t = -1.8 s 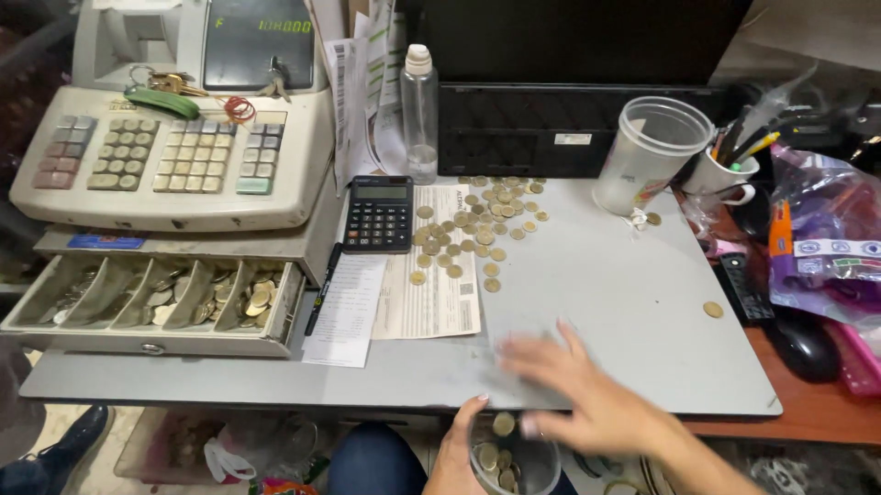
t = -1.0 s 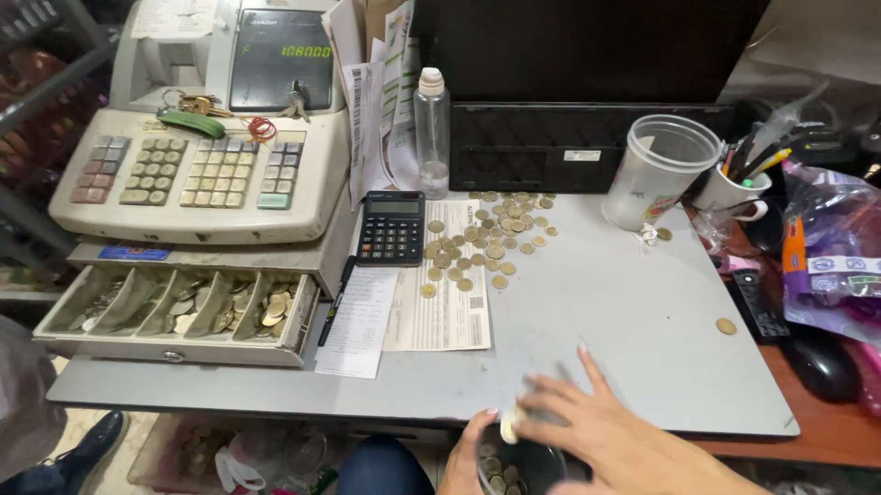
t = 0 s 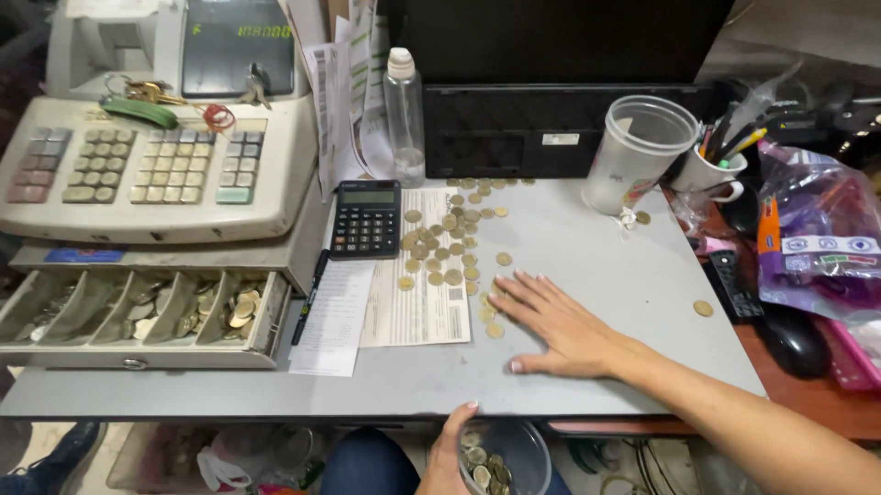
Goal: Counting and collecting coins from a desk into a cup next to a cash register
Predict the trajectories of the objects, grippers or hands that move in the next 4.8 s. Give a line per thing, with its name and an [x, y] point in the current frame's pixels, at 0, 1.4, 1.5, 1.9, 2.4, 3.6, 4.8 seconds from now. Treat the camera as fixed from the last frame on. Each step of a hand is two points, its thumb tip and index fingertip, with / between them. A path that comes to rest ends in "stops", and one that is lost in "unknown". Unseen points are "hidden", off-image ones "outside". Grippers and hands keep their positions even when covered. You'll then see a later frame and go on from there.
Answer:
left hand: [511, 492]/[475, 405] outside/[470, 402] outside/[470, 404] outside/[474, 405] outside/[474, 406] outside/[475, 406] [483, 454]/[460, 406]
right hand: [507, 369]/[488, 293] [511, 427]/[519, 359] [529, 457]/[517, 388] [531, 398]/[542, 327] [512, 412]/[511, 336] [522, 467]/[527, 384] [620, 329]/[632, 290]

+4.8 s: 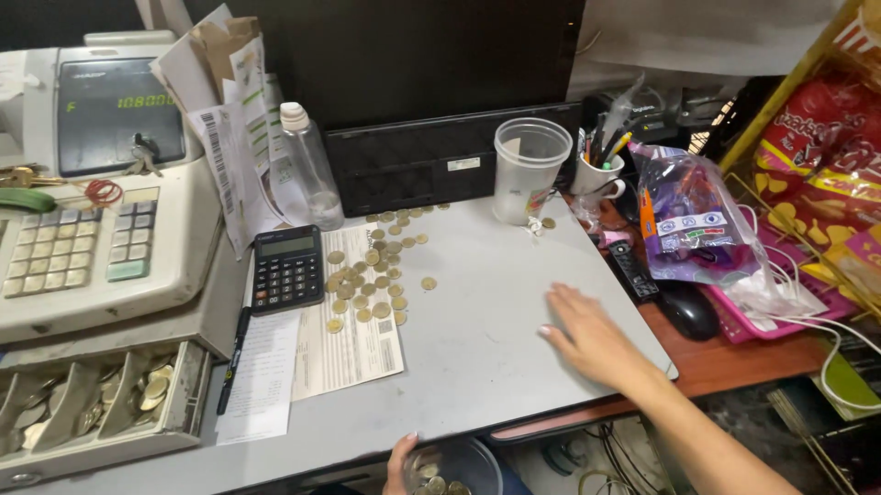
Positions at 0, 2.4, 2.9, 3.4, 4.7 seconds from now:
small clear plastic cup: [452, 472] hidden hidden [453, 454] [436, 459]
pile of gold coins: [373, 269] [349, 275] [353, 277] [355, 282] [335, 318]
right hand: [537, 329]/[543, 291] [429, 324]/[413, 289] [363, 250]/[361, 206] [411, 259]/[405, 224] [396, 309]/[375, 300]

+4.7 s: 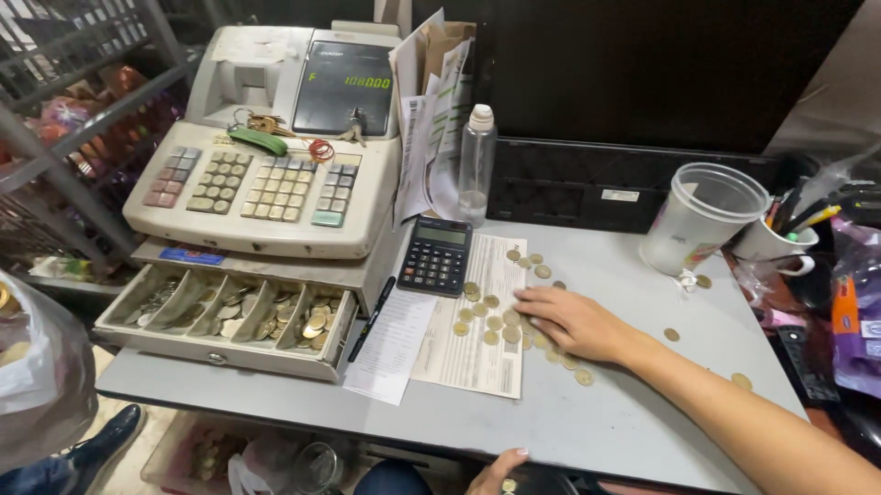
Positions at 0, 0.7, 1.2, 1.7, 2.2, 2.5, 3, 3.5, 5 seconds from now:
small clear plastic cup: [534, 483] [532, 485] [532, 485] [532, 489] [533, 488] [534, 486] outside outside outside
pile of gold coins: [512, 316] [559, 325] [581, 314] [570, 342] [583, 338] [576, 336] [613, 325] stops
cream printed paper form: [474, 322] [474, 322] [474, 322] [474, 322] [474, 322] [474, 322] [479, 311] [471, 304] [492, 314]
left hand: [522, 482]/[525, 455] [520, 488]/[521, 452] [519, 488]/[519, 451] outside/[519, 449] [518, 490]/[516, 448] [517, 487]/[517, 449] outside/[515, 449] outside/[512, 449] outside/[519, 445]
right hand: [535, 322]/[515, 307] [520, 334]/[504, 323] [474, 313]/[465, 291] [558, 324]/[549, 317] [514, 282]/[487, 266] [554, 289]/[535, 272] [556, 316]/[513, 310] [520, 368]/[498, 338] outside/[581, 446]

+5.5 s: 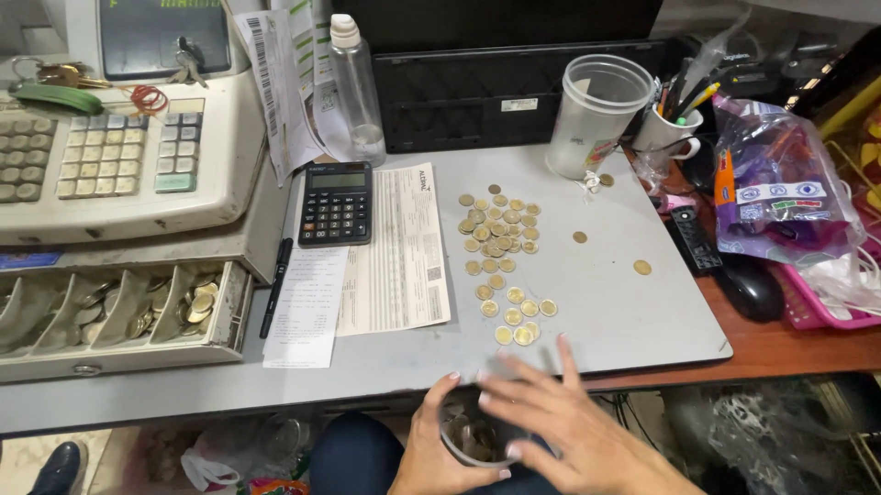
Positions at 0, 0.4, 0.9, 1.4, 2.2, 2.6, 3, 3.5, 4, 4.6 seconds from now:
pile of gold coins: [500, 241] [500, 241] [500, 241] [500, 241] [501, 234] [493, 252] stops
left hand: [507, 472]/[456, 377] [507, 475]/[457, 375] [505, 476]/[453, 375] [512, 464]/[450, 376] [492, 436]/[457, 372] [492, 448]/[454, 373] [505, 478]/[452, 373] stops
right hand: [507, 447]/[475, 399] [516, 445]/[486, 385] [514, 395]/[502, 330] [531, 444]/[493, 388] [502, 238]/[517, 192] [503, 348]/[500, 271] [535, 391]/[541, 319] [520, 422]/[501, 362] [519, 440]/[496, 364] [494, 387]/[499, 314]

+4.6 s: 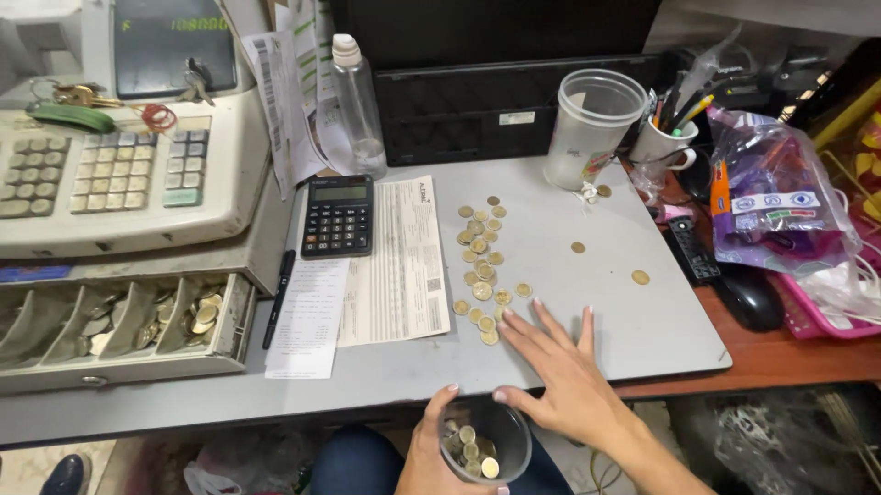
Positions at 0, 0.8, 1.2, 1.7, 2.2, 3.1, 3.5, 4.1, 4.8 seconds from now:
pile of gold coins: [482, 261] [482, 261] [482, 261] [482, 261] [482, 261] [482, 261] [482, 261] [478, 245] [457, 258]
left hand: [503, 489]/[453, 385] [503, 491]/[453, 385] [510, 483]/[457, 384] [508, 476]/[461, 391] [499, 466]/[459, 388] [499, 459]/[456, 385] [496, 456]/[461, 388] [488, 451]/[456, 387] [497, 470]/[456, 387]
right hand: [493, 395]/[498, 323] [495, 436]/[476, 356] [500, 471]/[460, 407] [504, 463]/[470, 409] [508, 445]/[475, 379] [502, 430]/[476, 368] [500, 437]/[475, 363] [478, 275]/[474, 223] [515, 440]/[490, 347]

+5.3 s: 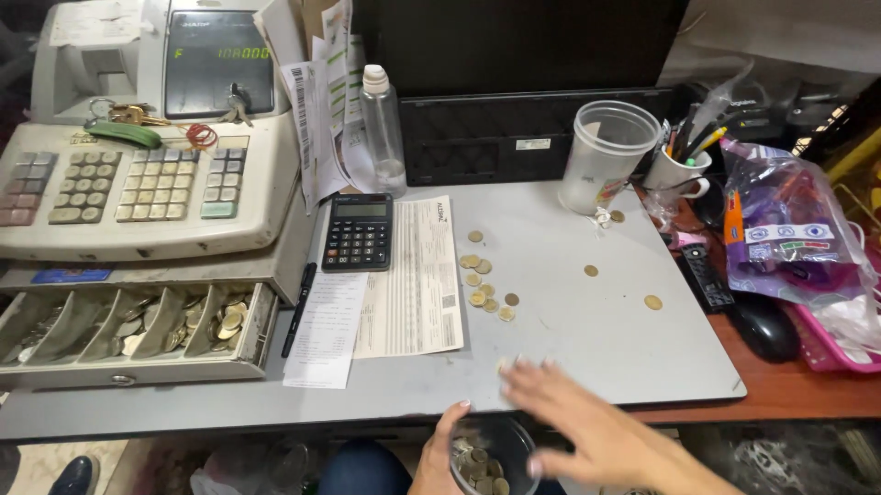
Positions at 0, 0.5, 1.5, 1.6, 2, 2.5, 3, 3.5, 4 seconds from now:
pile of gold coins: [482, 282] [482, 282] [482, 282] [482, 282] [482, 282] [482, 282] [482, 282] [467, 265] [461, 246]
left hand: [507, 490]/[468, 402] [502, 479]/[470, 402] [500, 478]/[467, 402] [500, 477]/[466, 402] [505, 484]/[466, 403] [503, 480]/[468, 400] outside/[468, 404] [500, 478]/[469, 401] [495, 449]/[465, 399]
right hand: [529, 464]/[496, 387] [501, 440]/[485, 365] [495, 352]/[479, 321] [500, 377]/[479, 350] [478, 357]/[477, 295] [489, 335]/[479, 285] [497, 430]/[482, 391] [476, 327]/[470, 261] [505, 427]/[475, 384]

